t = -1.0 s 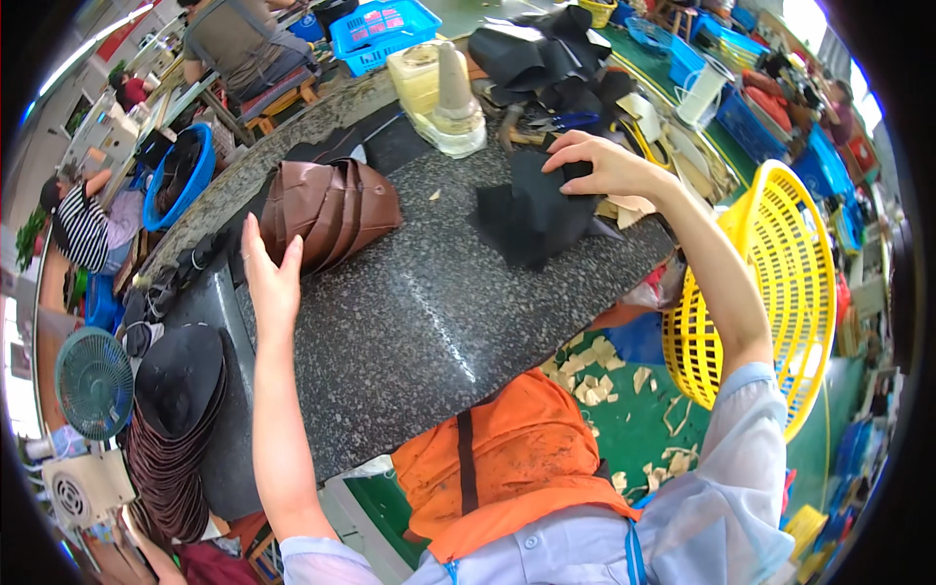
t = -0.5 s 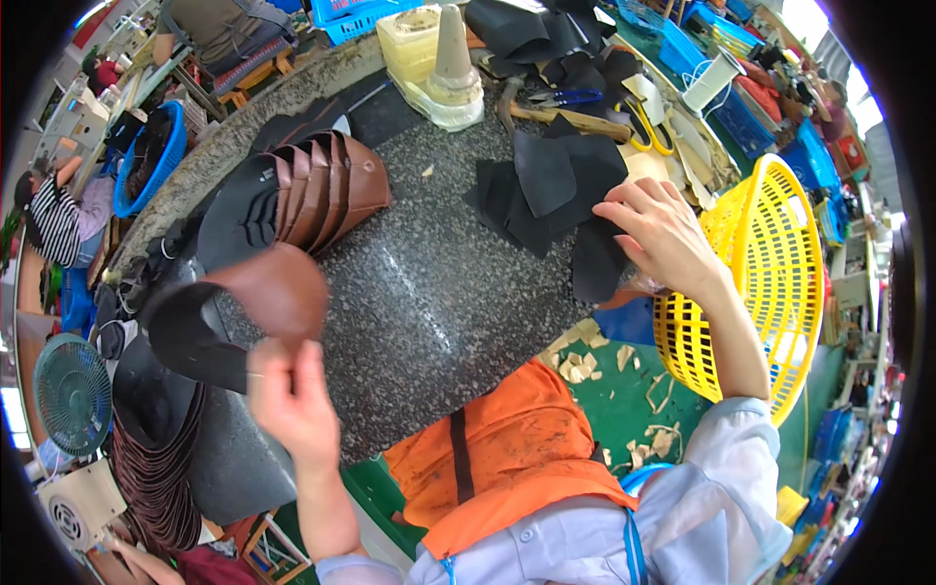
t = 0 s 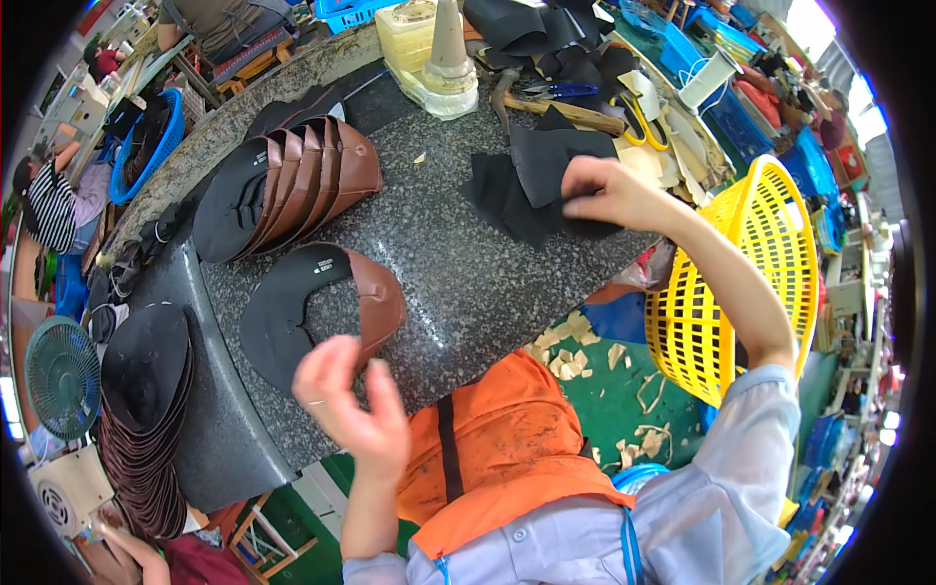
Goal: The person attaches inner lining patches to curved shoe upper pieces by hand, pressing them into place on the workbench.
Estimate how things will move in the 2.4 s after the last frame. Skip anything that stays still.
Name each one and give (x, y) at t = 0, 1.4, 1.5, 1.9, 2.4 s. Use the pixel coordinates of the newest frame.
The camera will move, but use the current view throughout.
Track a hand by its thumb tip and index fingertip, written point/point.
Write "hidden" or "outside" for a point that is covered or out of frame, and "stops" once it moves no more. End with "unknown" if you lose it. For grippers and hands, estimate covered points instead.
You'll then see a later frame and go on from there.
black lining patch: (589, 219) (491, 297) (469, 308) (473, 278) (416, 247)
left hand: (386, 358)/(366, 329) (456, 296)/(432, 271) (447, 294)/(425, 279) (434, 312)/(422, 308) (411, 300)/(408, 282)
right hand: (574, 216)/(573, 207) (445, 241)/(440, 240) (429, 251)/(435, 245) (467, 224)/(487, 234) (461, 308)/(439, 294)

